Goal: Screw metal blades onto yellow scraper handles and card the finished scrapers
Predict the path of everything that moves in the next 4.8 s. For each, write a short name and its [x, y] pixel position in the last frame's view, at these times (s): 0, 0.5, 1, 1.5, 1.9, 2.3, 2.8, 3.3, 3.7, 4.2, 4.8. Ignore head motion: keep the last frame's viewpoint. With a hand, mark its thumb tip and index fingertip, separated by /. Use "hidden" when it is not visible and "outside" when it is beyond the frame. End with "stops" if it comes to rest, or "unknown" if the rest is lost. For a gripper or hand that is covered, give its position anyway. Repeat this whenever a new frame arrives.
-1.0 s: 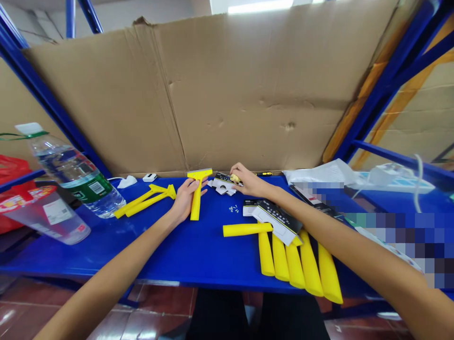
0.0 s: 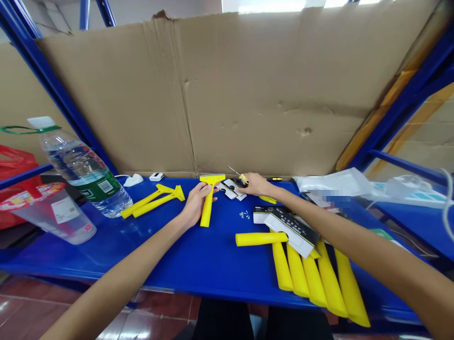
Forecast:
yellow scraper with blade: [209, 197] [205, 194] [193, 139] [253, 97] [254, 123] [265, 159] [277, 151] [276, 145] [256, 163] [261, 152] [270, 132]
yellow and black screwdriver: [243, 178] [239, 176] [256, 165] [273, 156] [272, 153] [300, 128] [333, 110] [340, 109] [318, 120] [326, 113] [324, 114]
black and white packaging card: [233, 186] [230, 180] [236, 143] [250, 143] [249, 146] [263, 139] [275, 124] [273, 120] [271, 132] [287, 136] [283, 125]
left hand: [215, 186]/[212, 184] [210, 184]/[207, 182] [197, 132]/[188, 121] [258, 88]/[247, 72] [258, 113]/[253, 101] [267, 146]/[267, 138] [266, 113]/[267, 119] [263, 120]/[255, 111] [268, 139]/[275, 127] [274, 132]/[278, 137] [277, 141]/[274, 144]
right hand: [236, 189]/[244, 186] [239, 187]/[239, 181] [265, 157]/[251, 161] [282, 152]/[268, 155] [281, 154]/[275, 157] [277, 135]/[297, 138] [291, 120]/[316, 125] [305, 110]/[321, 123] [283, 133]/[308, 131] [289, 125]/[313, 126] [302, 113]/[293, 129]

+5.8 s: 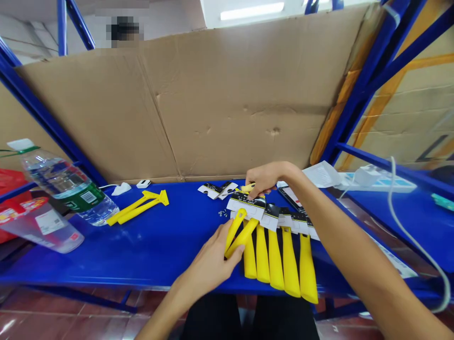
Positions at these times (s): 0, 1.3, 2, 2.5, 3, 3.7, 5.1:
yellow scraper with blade: [236, 224] [211, 257] [229, 245] [217, 245] stops
yellow and black screwdriver: [247, 189] [241, 201] [221, 199] [207, 200] [216, 191] [253, 179] [220, 184]
black and white packaging card: [246, 206] [219, 228] [239, 225] [231, 221] stops
yellow scraper with card: [246, 233] [221, 255] [241, 255] stops
yellow scraper handle: [146, 207] [146, 207] [146, 207] [146, 207] [147, 205] [190, 164] [204, 212]
thin metal blade: [253, 189] [253, 189] [253, 189] [253, 189] [253, 189] [253, 189] [219, 193]
left hand: [243, 247]/[240, 219] [208, 277]/[207, 238] [234, 257]/[232, 231] [202, 228]/[204, 222] [157, 203]/[157, 203] [193, 171]/[192, 163] [219, 194]/[221, 199]
right hand: [248, 205]/[260, 196] [241, 217]/[241, 202] [222, 213]/[225, 207] [205, 212]/[209, 208] [214, 201]/[217, 197] [255, 192]/[255, 184] [215, 194]/[224, 191]

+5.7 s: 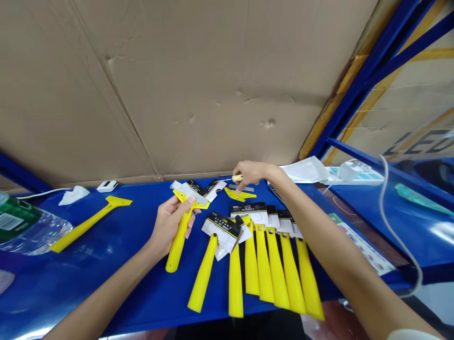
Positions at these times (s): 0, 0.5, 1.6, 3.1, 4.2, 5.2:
yellow and black screwdriver: [237, 178] [237, 181] [206, 182] [203, 177] stops
thin metal blade: [192, 194] [192, 194] [202, 203] [203, 196] [200, 193] [197, 191]
yellow plastic clamp plate: [234, 195] [234, 195] [201, 200] [202, 202] [199, 199] [195, 197]
left hand: [197, 198]/[195, 203] [198, 198]/[196, 204] [206, 208]/[205, 209] [201, 204]/[204, 209] [198, 201]/[201, 207] [197, 201]/[199, 206]
right hand: [233, 197]/[240, 185] [236, 198]/[241, 188] [197, 195]/[211, 193] [191, 193]/[199, 186] stops

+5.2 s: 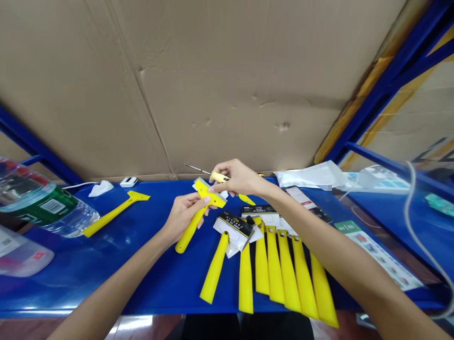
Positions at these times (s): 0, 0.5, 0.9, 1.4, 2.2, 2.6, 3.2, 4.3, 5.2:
yellow and black screwdriver: [218, 177] [224, 175] [210, 199] [182, 211] [211, 170] [214, 171] [212, 182] [200, 204] [225, 154]
yellow scraper handle: [196, 218] [181, 199] [162, 191] [137, 185] [172, 201] [187, 211] [192, 213] [163, 194] [194, 216]
thin metal blade: [211, 189] [183, 168] [156, 160] [126, 150] [177, 166] [195, 180] [197, 181] [159, 163] [208, 187]
yellow plastic clamp plate: [210, 195] [182, 174] [156, 166] [127, 158] [176, 173] [194, 186] [196, 186] [160, 168] [207, 192]
left hand: [212, 198]/[213, 204] [185, 179]/[189, 184] [162, 169]/[166, 174] [133, 160]/[139, 165] [178, 177]/[183, 183] [198, 187]/[200, 195] [201, 190]/[204, 197] [163, 171]/[166, 178] [207, 194]/[209, 203]
right hand: [208, 192]/[214, 185] [212, 186]/[220, 184] [207, 213]/[208, 208] [183, 227]/[183, 221] [204, 176]/[206, 181] [204, 181]/[207, 181] [200, 194]/[205, 192] [199, 215]/[197, 214] [211, 160]/[212, 164]

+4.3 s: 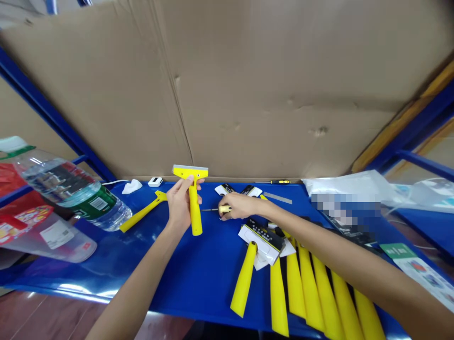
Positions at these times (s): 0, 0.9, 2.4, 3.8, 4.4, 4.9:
yellow and black screwdriver: [224, 209] [260, 162] [242, 189] [238, 205] [237, 205] [257, 173]
yellow scraper handle: [194, 198] [222, 222] [221, 227] [186, 191] [187, 195] [199, 202]
thin metal blade: [191, 167] [236, 193] [240, 200] [191, 157] [195, 161] [212, 170]
yellow plastic clamp plate: [191, 173] [235, 198] [238, 205] [191, 164] [195, 167] [210, 176]
left hand: [195, 176]/[196, 182] [236, 201]/[236, 210] [241, 208]/[240, 214] [191, 175]/[187, 159] [192, 178]/[188, 168] [207, 185]/[206, 178]
right hand: [223, 220]/[221, 218] [246, 168]/[245, 171] [229, 205]/[239, 197] [236, 218]/[236, 214] [233, 212]/[234, 213] [240, 177]/[241, 179]

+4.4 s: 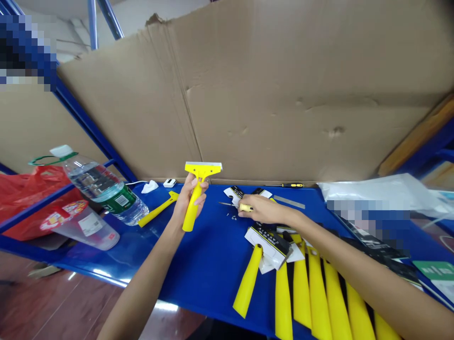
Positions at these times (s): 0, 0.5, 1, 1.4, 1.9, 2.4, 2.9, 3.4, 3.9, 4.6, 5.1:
yellow and black screwdriver: [245, 208] [261, 176] [253, 187] [254, 185] [256, 184] [253, 185] [255, 185] [260, 168] [255, 180] [254, 180] [249, 182]
yellow scraper handle: [195, 195] [207, 203] [217, 211] [218, 212] [221, 214] [219, 213] [220, 215] [209, 206] stops
thin metal blade: [204, 164] [219, 172] [229, 181] [230, 181] [236, 185] [234, 185] [237, 186] [221, 175] stops
yellow plastic clamp plate: [203, 170] [218, 179] [228, 187] [229, 187] [234, 191] [232, 190] [235, 192] [220, 181] stops
left hand: [200, 180]/[197, 171] [214, 187]/[214, 180] [227, 196]/[228, 186] [229, 197]/[230, 185] [233, 201]/[234, 190] [231, 200]/[231, 187] [232, 201]/[233, 190] [216, 189]/[212, 182] [219, 190]/[216, 180] [220, 190]/[220, 183] [220, 190]/[220, 183]
right hand: [240, 214]/[242, 215] [244, 180]/[246, 182] [239, 192]/[242, 192] [239, 194]/[243, 192] [243, 199]/[249, 190] [239, 197]/[244, 190] [241, 200]/[247, 192] [265, 172]/[260, 164] [258, 184]/[253, 183] [257, 184]/[252, 184] [256, 187]/[250, 184]

